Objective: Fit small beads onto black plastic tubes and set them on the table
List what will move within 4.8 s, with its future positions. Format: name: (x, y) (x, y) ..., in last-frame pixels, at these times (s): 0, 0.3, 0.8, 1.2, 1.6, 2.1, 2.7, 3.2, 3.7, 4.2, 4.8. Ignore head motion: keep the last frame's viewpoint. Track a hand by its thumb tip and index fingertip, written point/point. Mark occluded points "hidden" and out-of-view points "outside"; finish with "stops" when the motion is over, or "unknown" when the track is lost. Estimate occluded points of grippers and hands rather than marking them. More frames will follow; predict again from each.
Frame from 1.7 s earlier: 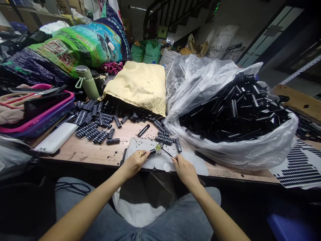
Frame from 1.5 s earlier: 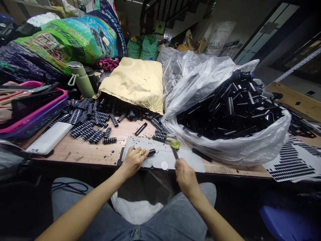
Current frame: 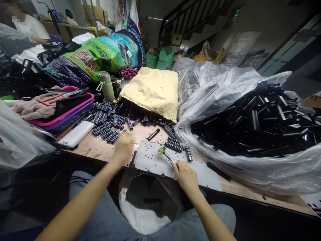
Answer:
small mallet with yellow-green tip and black handle: (172, 161) (168, 161) (172, 163) (172, 163) (172, 163) (172, 163) (177, 167) (179, 170) (171, 163) (167, 162) (175, 165)
black plastic tube: (153, 135) (153, 135) (154, 143) (156, 144) (163, 158) (155, 163) (150, 158) (158, 159) (152, 157) (152, 159) hidden
row of small black beads: hidden hidden (119, 122) (147, 149) (150, 158) (152, 164) (148, 159) (156, 160) (147, 157) (147, 158) hidden
left hand: (134, 141)/(133, 136) (112, 126)/(108, 127) (123, 126)/(122, 122) (158, 154)/(153, 155) (157, 146)/(159, 144) (157, 150)/(160, 153) (147, 161)/(155, 155) (155, 162)/(161, 157) (166, 170)/(164, 153) (163, 163)/(165, 155) (133, 122)/(129, 119)
right hand: (172, 163)/(177, 170) (161, 145)/(160, 146) (155, 145)/(154, 143) (154, 156)/(157, 132) (160, 173)/(168, 142) (152, 180)/(160, 148) (177, 167)/(180, 170) (181, 172)/(183, 184) (170, 172)/(169, 182) (168, 166)/(167, 176) (177, 161)/(180, 164)

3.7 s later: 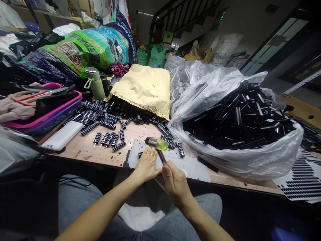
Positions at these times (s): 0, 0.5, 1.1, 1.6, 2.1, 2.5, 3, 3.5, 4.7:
small mallet with yellow-green tip and black handle: (164, 161) (160, 159) (168, 162) (175, 164) (175, 164) (175, 164) (175, 164) (175, 164) (176, 169)
black plastic tube: hidden hidden hidden (178, 137) (159, 157) (159, 170) (158, 165) (154, 167) (152, 161)
row of small black beads: hidden hidden hidden (146, 145) (154, 157) (148, 155) (151, 160) (150, 167) (150, 162)
left hand: (160, 167)/(158, 151) (156, 161)/(159, 152) (125, 121)/(121, 119) (153, 138)/(152, 137) (158, 156)/(158, 156) (152, 147)/(153, 145) (153, 149)/(157, 149) (156, 151)/(158, 151) (152, 165)/(157, 157)
right hand: (163, 168)/(163, 178) (161, 164)/(161, 173) (170, 158)/(173, 160) (177, 147)/(173, 145) (165, 146)/(155, 150) (157, 186)/(161, 153) (152, 185)/(162, 148) (149, 186)/(156, 149) (175, 172)/(176, 181)

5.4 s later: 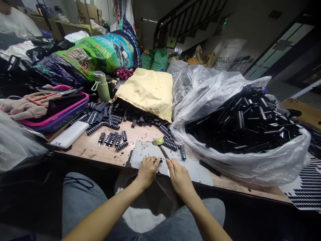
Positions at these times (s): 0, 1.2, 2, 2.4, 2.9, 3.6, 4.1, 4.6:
small mallet with yellow-green tip and black handle: (168, 158) (183, 163) stops
black plastic tube: hidden (168, 149) (169, 153) (173, 154) (170, 153) (151, 161) (156, 162) (163, 166)
row of small black beads: hidden (157, 157) (153, 156) (143, 150) (145, 152) (145, 153) (147, 157) (140, 158)
left hand: (157, 168)/(162, 162) (165, 148)/(161, 150) (156, 160)/(156, 152) (150, 150)/(148, 146) (153, 154)/(150, 150) (154, 156)/(149, 158) (150, 148)/(153, 144) (144, 161)/(145, 155)
right hand: (168, 162)/(169, 169) (171, 165)/(168, 159) (164, 155)/(158, 157) (167, 156)/(165, 155) (175, 156)/(171, 152) (153, 180)/(155, 150) (150, 180)/(160, 146) (156, 180)/(165, 153)

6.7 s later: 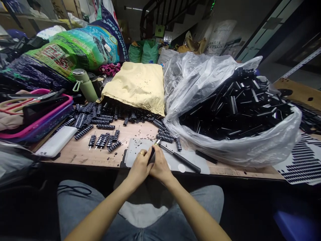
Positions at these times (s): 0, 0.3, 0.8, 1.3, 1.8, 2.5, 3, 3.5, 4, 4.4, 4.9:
small mallet with yellow-green tip and black handle: (177, 156) (173, 154) (168, 154) (162, 150) (168, 156) (175, 163) (175, 163) (175, 163) (175, 163) (175, 163) (172, 154)
black plastic tube: (151, 155) (149, 155) (146, 156) (153, 166) hidden hidden hidden hidden hidden hidden hidden
row of small black beads: (146, 159) (147, 157) (140, 157) hidden hidden hidden hidden hidden hidden hidden hidden
black plastic tube: hidden hidden hidden hidden hidden (161, 149) (155, 154) (148, 159) (147, 159) (148, 154) (150, 155)
row of small black beads: hidden hidden hidden hidden hidden (149, 149) (142, 157) (144, 160) (144, 161) (146, 159) (147, 157)
left hand: (151, 159)/(153, 148) (144, 158)/(152, 153) (157, 167)/(156, 152) (158, 165)/(161, 160) (109, 124)/(103, 124) (157, 149)/(153, 149) (147, 145)/(151, 145) (147, 144)/(150, 147) (149, 145)/(152, 148) (149, 156)/(150, 146) (145, 159)/(150, 152)
right hand: (148, 166)/(153, 145) (172, 154)/(174, 156) (168, 159)/(166, 169) (162, 154)/(164, 162) (175, 150)/(177, 150) (165, 145)/(161, 147) (148, 175)/(155, 137) (140, 182)/(150, 142) (140, 181)/(150, 143) (143, 163)/(149, 143) (174, 155)/(174, 161)

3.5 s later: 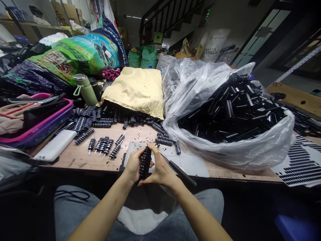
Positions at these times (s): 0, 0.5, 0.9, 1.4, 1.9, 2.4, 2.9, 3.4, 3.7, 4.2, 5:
small mallet with yellow-green tip and black handle: (175, 166) (175, 166) (175, 166) (171, 157) (168, 155) (161, 154) (167, 156) (176, 163) stops
black plastic tube: hidden hidden hidden hidden hidden hidden hidden (183, 122) (166, 149) (156, 156) (149, 165)
row of small black beads: hidden hidden hidden hidden hidden hidden hidden (119, 122) (147, 144) (148, 153) (146, 165)
left hand: (146, 147)/(149, 150) (148, 149)/(151, 151) (148, 159)/(149, 150) (144, 163)/(149, 156) (155, 170)/(154, 155) (154, 165)/(158, 159) (103, 123)/(93, 120) (120, 124)/(121, 121) (155, 146)/(153, 143) (158, 157)/(153, 156) (149, 148)/(152, 151)
right hand: (139, 186)/(149, 145) (139, 185)/(149, 146) (142, 167)/(148, 146) (173, 158)/(173, 164) (168, 161)/(167, 171) (162, 157)/(164, 164) (169, 152)/(173, 155) (183, 118)/(184, 116) (171, 136)/(167, 140) (154, 170)/(156, 142) (145, 184)/(150, 147)

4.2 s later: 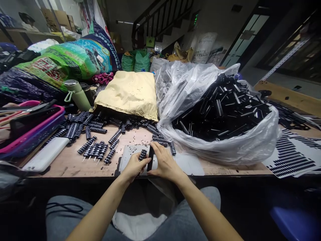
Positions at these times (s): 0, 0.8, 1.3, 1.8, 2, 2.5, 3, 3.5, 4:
small mallet with yellow-green tip and black handle: (170, 164) (170, 164) (170, 164) (164, 167) (163, 159) (157, 155) (168, 161) stops
black plastic tube: (150, 158) (144, 167) (146, 160) (146, 162) (143, 163) (149, 166) hidden hidden hidden
row of small black beads: (142, 155) (140, 167) (142, 165) (144, 164) (136, 166) hidden hidden hidden hidden
black plastic tube: hidden hidden hidden hidden hidden hidden hidden (167, 131) (145, 159)
row of small black beads: hidden hidden hidden hidden hidden hidden hidden (114, 129) (139, 151)
left hand: (153, 159)/(148, 158) (143, 150)/(147, 153) (145, 164)/(147, 154) (140, 167)/(148, 160) (151, 173)/(152, 161) (151, 169)/(154, 161) (91, 128)/(88, 128) (119, 130)/(117, 127) (144, 149)/(143, 149)
right hand: (150, 172)/(150, 143) (140, 188)/(144, 149) (146, 169)/(148, 150) (168, 166)/(170, 176) (162, 165)/(162, 175) (157, 159)/(160, 167) (168, 144)/(170, 145) (166, 134)/(166, 136) (143, 174)/(145, 143)

